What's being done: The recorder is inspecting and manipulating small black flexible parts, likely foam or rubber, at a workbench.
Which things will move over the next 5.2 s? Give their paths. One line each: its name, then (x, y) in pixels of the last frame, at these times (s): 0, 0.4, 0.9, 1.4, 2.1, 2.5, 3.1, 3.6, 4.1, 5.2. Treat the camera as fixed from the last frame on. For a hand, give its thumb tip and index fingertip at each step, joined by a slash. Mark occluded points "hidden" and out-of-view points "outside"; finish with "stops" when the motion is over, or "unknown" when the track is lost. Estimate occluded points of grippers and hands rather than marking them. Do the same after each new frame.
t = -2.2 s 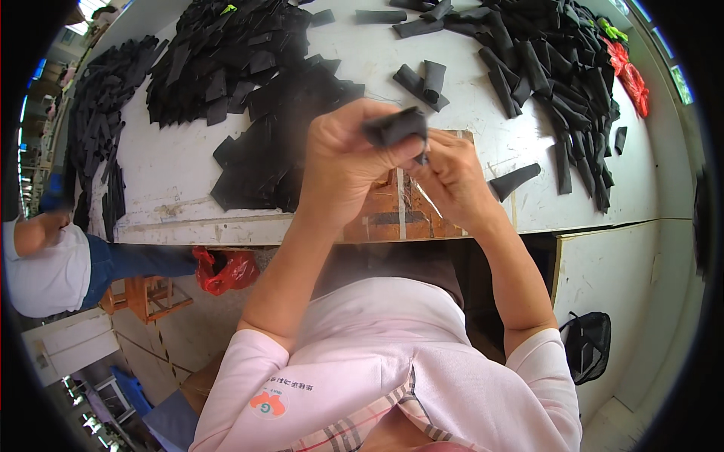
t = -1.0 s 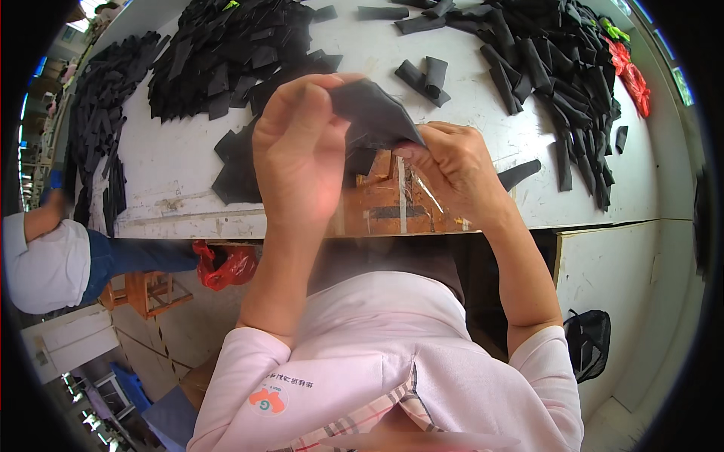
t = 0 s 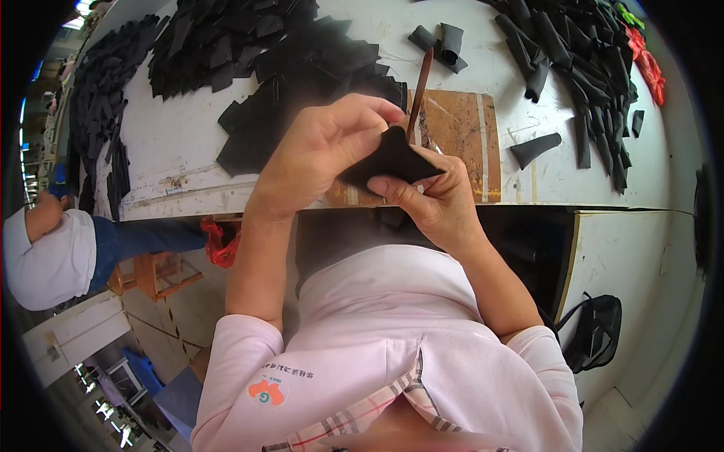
black fabric sleeve: (390, 162) (403, 157) (405, 173) (389, 162) (432, 134) (420, 43) (432, 87) (413, 63) (431, 90) hidden
left hand: (381, 127)/(388, 141) (371, 149)/(379, 148) (394, 162)/(392, 158) (381, 153)/(376, 125) (412, 126)/(411, 116) (381, 24)/outside (416, 89)/(418, 63) (413, 84)/(407, 53) (447, 109)/(446, 65) (311, 106)/(300, 91)
right hand: (371, 188)/(378, 172) (414, 175)/(421, 162) (401, 186)/(408, 154) (403, 158)/(403, 167) (464, 131)/(453, 142) (449, 18)/(437, 57) (446, 78)/(430, 85) (440, 134)/(452, 134) (421, 116)/(427, 117) (535, 0)/(492, 17)

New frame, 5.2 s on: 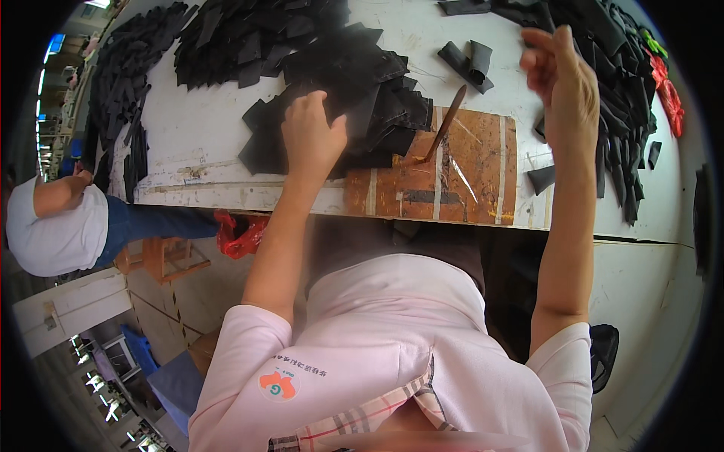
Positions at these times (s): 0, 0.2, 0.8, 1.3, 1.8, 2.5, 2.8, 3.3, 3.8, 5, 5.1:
black fabric sleeve: (353, 111) (348, 115) (395, 184) (403, 216) (392, 214) (400, 234) (404, 188) (396, 166) (406, 192) (436, 116) (443, 111)
left hand: (336, 112)/(326, 96) (322, 108)/(315, 110) (358, 162)/(369, 143) (378, 197)/(388, 183) (379, 207)/(383, 198) (374, 217)/(386, 208) (383, 183)/(385, 180) (379, 188)/(383, 161) (389, 200)/(393, 168) (416, 113)/(434, 96) (432, 105)/(426, 72)
right hand: (567, 32)/(523, 42) (480, 139)/(456, 159) (389, 196)/(408, 193) (407, 240)/(425, 221) (394, 232)/(408, 213) (400, 221)/(407, 212) (399, 206)/(428, 174) (407, 184)/(409, 181) (421, 178)/(416, 189) (453, 103)/(447, 126) (456, 101)/(446, 119)

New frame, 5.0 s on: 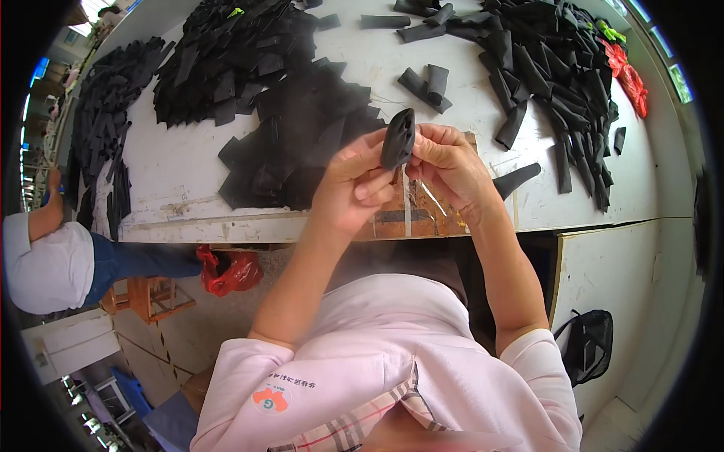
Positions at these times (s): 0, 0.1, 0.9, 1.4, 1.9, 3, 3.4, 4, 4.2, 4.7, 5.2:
black fabric sleeve: (398, 139) (405, 133) (414, 135) (428, 138) (387, 124) hidden hidden hidden hidden hidden hidden
black fabric sleeve: hidden hidden hidden hidden hidden hidden (334, 183) (349, 228) (352, 237) (354, 195) (357, 200)
left hand: (380, 138)/(395, 121) (392, 129)/(386, 100) (429, 154)/(426, 150) (427, 118)/(425, 120) (320, 102)/(344, 93) (321, 155)/(319, 150) (315, 185)/(317, 184) (321, 216)/(327, 205) (327, 222)/(328, 215) (344, 195)/(338, 190) (342, 198)/(340, 180)
right hand: (412, 125)/(408, 147) (414, 124)/(408, 141) (402, 171)/(405, 178) (400, 169)/(400, 167) (401, 165)/(421, 168) (446, 109)/(432, 129) (344, 184)/(343, 165) (351, 213)/(351, 206) (350, 220)/(350, 209) (368, 200)/(366, 191) (374, 196)/(372, 207)

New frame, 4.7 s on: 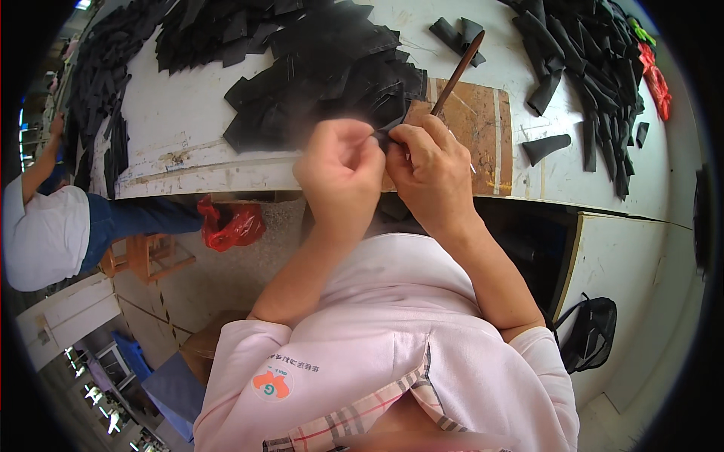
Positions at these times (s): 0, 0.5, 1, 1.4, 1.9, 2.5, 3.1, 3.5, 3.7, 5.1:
black fabric sleeve: (382, 138) (386, 144) (422, 144) (492, 47) (431, 30) (459, 64) (465, 71) (461, 83) (426, 57) hidden
left hand: (371, 137)/(364, 131) (367, 140)/(367, 120) (430, 150)/(424, 119) (449, 24)/(480, 1) (393, 22)/(404, 20) (449, 59)/(447, 38) (486, 92)/(480, 80) (478, 59)/(479, 48) (362, 11)/(389, 9) (372, 36)/(361, 29)
right hand: (396, 145)/(396, 134) (407, 140)/(403, 152) (440, 133)/(443, 138) (513, 7)/(490, 38) (457, 31)/(457, 69) (460, 71)/(467, 69) (442, 110)/(438, 109) (442, 110)/(453, 114) (441, 105)/(465, 109) (429, 160)/(428, 175)

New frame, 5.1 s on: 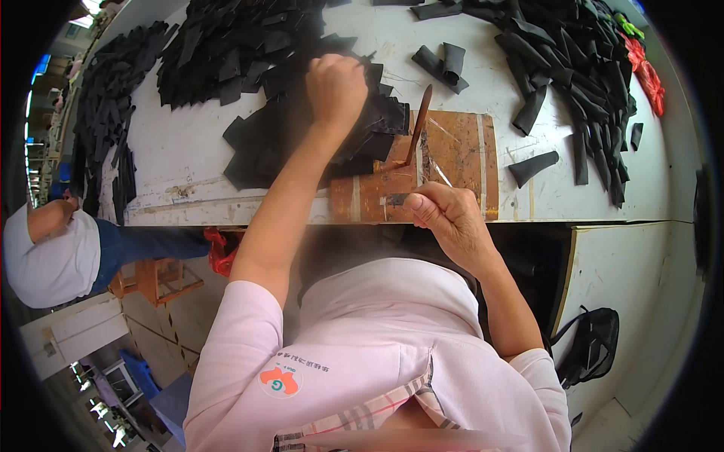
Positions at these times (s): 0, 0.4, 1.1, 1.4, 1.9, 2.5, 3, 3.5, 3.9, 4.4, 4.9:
black fabric sleeve: hidden (371, 127) (398, 165) (390, 175) (385, 172) (372, 172) (391, 168) (420, 150) (420, 92) (429, 100) (423, 118)
left hand: (360, 70)/(350, 64) (332, 150)/(337, 138) (375, 179)/(376, 169) (371, 171)/(377, 168) (376, 172)/(374, 165) (356, 172)/(345, 150) (393, 186)/(381, 157) (393, 151)/(412, 96) (392, 68)/(417, 56) (417, 90)/(418, 79) (395, 121)/(411, 102)
right hand: (409, 196)/(413, 208) (375, 170)/(365, 155) (404, 175)/(406, 173) (411, 184)/(410, 168) (399, 176)/(398, 168) (381, 175)/(384, 189) (399, 177)/(408, 174) (441, 109)/(445, 135) (439, 65)/(441, 107) (440, 91)/(435, 115) (432, 102)/(431, 130)

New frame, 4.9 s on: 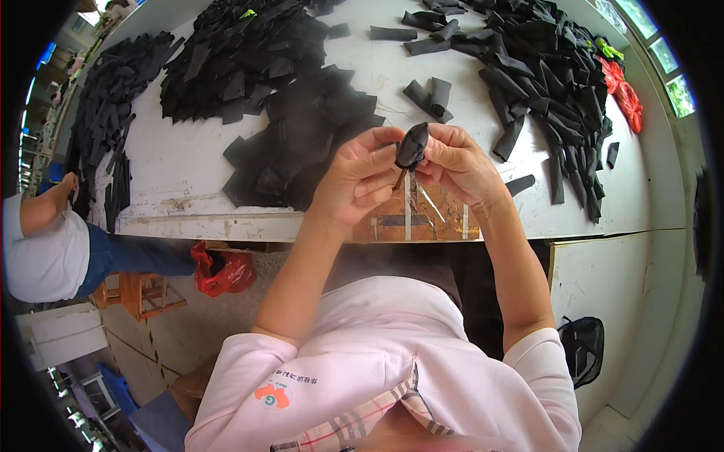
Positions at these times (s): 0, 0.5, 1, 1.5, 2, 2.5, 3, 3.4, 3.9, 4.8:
black fabric sleeve: (412, 146) (401, 140) (412, 139) (393, 130) (415, 138) (422, 147) (393, 135) (416, 143) (415, 147) (521, 96)
left hand: (388, 148)/(403, 131) (381, 138)/(388, 134) (404, 148)/(396, 130) (372, 135)/(376, 128) (443, 155)/(445, 154) (426, 165)/(434, 159) (347, 118)/(368, 106) (396, 133)/(389, 97) (403, 169)/(394, 169) (353, 224)/(356, 223)
right hand: (420, 132)/(419, 156) (414, 128)/(414, 155) (423, 125)/(416, 147) (404, 157)/(416, 142) (407, 168)/(415, 175) (409, 172)/(413, 177) (407, 168)/(428, 166) (403, 201)/(409, 201) (412, 170)/(430, 180) (361, 177)/(367, 206)

